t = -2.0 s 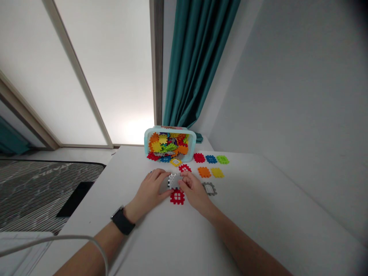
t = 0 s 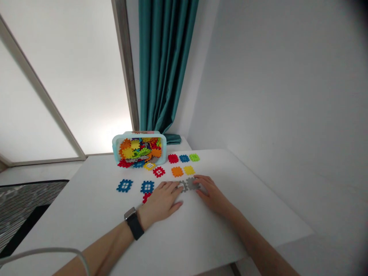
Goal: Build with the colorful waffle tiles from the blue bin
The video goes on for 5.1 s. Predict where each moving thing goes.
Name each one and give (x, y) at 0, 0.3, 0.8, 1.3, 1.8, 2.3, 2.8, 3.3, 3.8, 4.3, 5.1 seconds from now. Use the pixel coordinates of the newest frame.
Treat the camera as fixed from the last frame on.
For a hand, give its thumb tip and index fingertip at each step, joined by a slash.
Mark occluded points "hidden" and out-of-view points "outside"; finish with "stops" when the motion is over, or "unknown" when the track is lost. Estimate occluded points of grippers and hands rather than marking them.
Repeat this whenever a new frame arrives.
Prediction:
solid gray waffle tile: (192, 183) (193, 183) (204, 171) (201, 169) stops
left hand: (181, 204)/(185, 191) (181, 203)/(184, 191) (179, 202)/(184, 192) (193, 196)/(195, 185) (203, 186)/(199, 175) (200, 184)/(195, 173) (199, 184)/(195, 174) (199, 183)/(195, 174) (199, 183)/(195, 174) (199, 183)/(196, 174) (187, 185)/(184, 173)
right hand: (199, 190)/(193, 185) (200, 190)/(194, 185) (208, 177)/(203, 173) (206, 175)/(201, 172) (204, 173)/(200, 172) (204, 173)/(198, 172) (205, 175)/(198, 171) (205, 175)/(198, 171) (206, 176)/(199, 171) (206, 175)/(199, 170) (196, 177)/(188, 173)

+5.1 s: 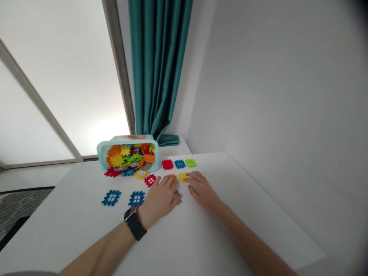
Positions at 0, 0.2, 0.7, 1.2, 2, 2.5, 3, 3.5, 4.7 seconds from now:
blue window waffle tile: (112, 198) (112, 198) (112, 198) (117, 201) (121, 202) (127, 202) (130, 204) (132, 204) (130, 199)
blue window waffle tile: (136, 199) (136, 199) (136, 199) (136, 199) (129, 201) (123, 210) (116, 219) stops
left hand: (180, 197)/(178, 183) (169, 199)/(168, 185) (136, 203)/(138, 191) (121, 204)/(126, 193) (112, 212)/(112, 207) (118, 216)/(111, 215) (119, 225)/(118, 211) (121, 220)/(121, 199) (120, 213)/(119, 195)
right hand: (191, 187)/(183, 182) (181, 190)/(173, 186) (154, 198)/(145, 196) (142, 202)/(134, 199) (136, 209)/(128, 200) (137, 206)/(128, 203) (137, 209)/(127, 212) (138, 208)/(127, 210) (134, 212)/(127, 206)

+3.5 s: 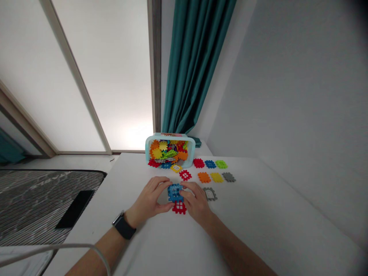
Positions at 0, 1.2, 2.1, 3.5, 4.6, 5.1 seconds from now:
left hand: (171, 202)/(173, 184) (169, 196)/(170, 181) (170, 192)/(170, 184) (171, 195)/(170, 180) (172, 197)/(172, 182) (174, 199)/(172, 184)

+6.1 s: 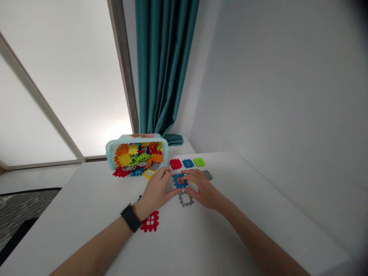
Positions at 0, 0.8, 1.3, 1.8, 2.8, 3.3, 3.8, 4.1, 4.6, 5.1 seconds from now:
blue window waffle tile: (181, 180) (189, 162) (189, 162) (189, 163) (189, 162) (188, 163) stops
left hand: (180, 190)/(176, 177) (177, 181)/(179, 178) (177, 180)/(179, 178) (177, 181)/(179, 179) (177, 180)/(178, 179) (161, 180)/(162, 180) (138, 198)/(142, 197) (137, 209)/(140, 202) (139, 212)/(140, 205) (136, 211)/(135, 208)
right hand: (186, 188)/(180, 182) (195, 167)/(190, 162) (195, 167)/(189, 161) (194, 167)/(189, 162) (190, 168)/(186, 165) (182, 172)/(176, 170) (164, 190)/(159, 190) (153, 201)/(147, 200) (153, 207)/(145, 204) (155, 201)/(142, 198)

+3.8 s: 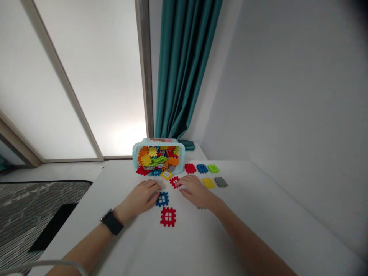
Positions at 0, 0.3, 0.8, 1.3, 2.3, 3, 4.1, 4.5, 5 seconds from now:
left hand: (158, 195)/(161, 194) (156, 205)/(159, 199) (158, 208)/(159, 202) (158, 205)/(157, 203) (161, 207)/(160, 187) (154, 204)/(155, 190) (154, 206)/(156, 192) (153, 198)/(159, 196) (159, 210)/(159, 191)
right hand: (181, 190)/(176, 190) (171, 199)/(165, 198) (170, 205)/(163, 202) (173, 199)/(163, 195) (167, 196)/(171, 208) (168, 200)/(165, 189) (167, 205)/(161, 198) (169, 198)/(166, 198) (167, 197)/(167, 199)

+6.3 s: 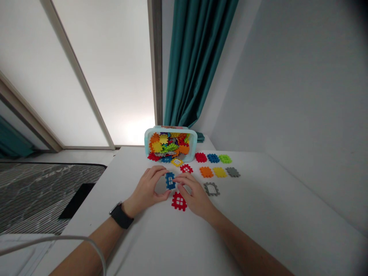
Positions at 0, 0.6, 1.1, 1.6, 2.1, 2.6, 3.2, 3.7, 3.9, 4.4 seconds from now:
blue window waffle tile: (170, 181) (174, 180) (173, 179) (173, 180) (175, 180) (180, 175) (222, 164) (216, 156) stops
left hand: (168, 190)/(170, 174) (170, 189)/(172, 173) (168, 186)/(169, 173) (169, 188)/(170, 173) (171, 189)/(171, 174) (177, 183)/(177, 171) (200, 176)/(201, 176) (198, 176)/(200, 177) stops
right hand: (178, 185)/(171, 183) (177, 181)/(175, 188) (179, 182)/(177, 177) (179, 188)/(174, 180) (181, 187)/(175, 181) (187, 182)/(180, 176) (227, 171)/(223, 164) (222, 161)/(219, 156) stops

